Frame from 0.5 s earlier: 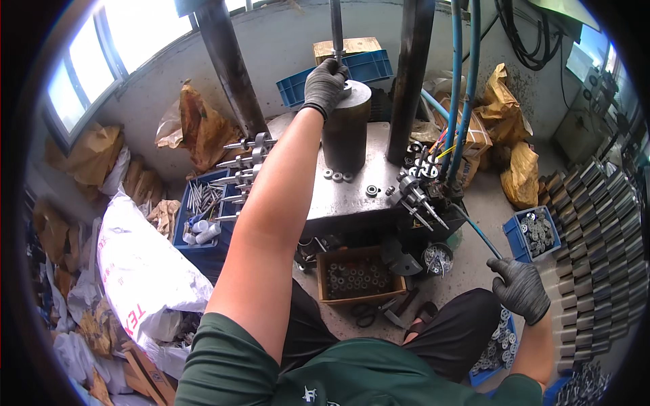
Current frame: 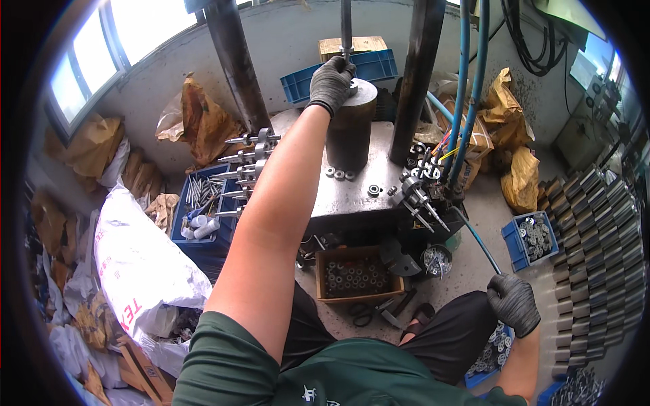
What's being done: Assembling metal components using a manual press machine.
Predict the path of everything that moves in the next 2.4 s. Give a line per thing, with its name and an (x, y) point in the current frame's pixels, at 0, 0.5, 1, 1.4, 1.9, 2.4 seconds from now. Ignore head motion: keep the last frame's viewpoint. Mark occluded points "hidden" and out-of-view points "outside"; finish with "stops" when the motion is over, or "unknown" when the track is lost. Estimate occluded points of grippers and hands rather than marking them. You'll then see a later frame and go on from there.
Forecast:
blue press lever: (479, 242) (479, 241) (478, 240) (481, 234) (497, 190) (481, 245)

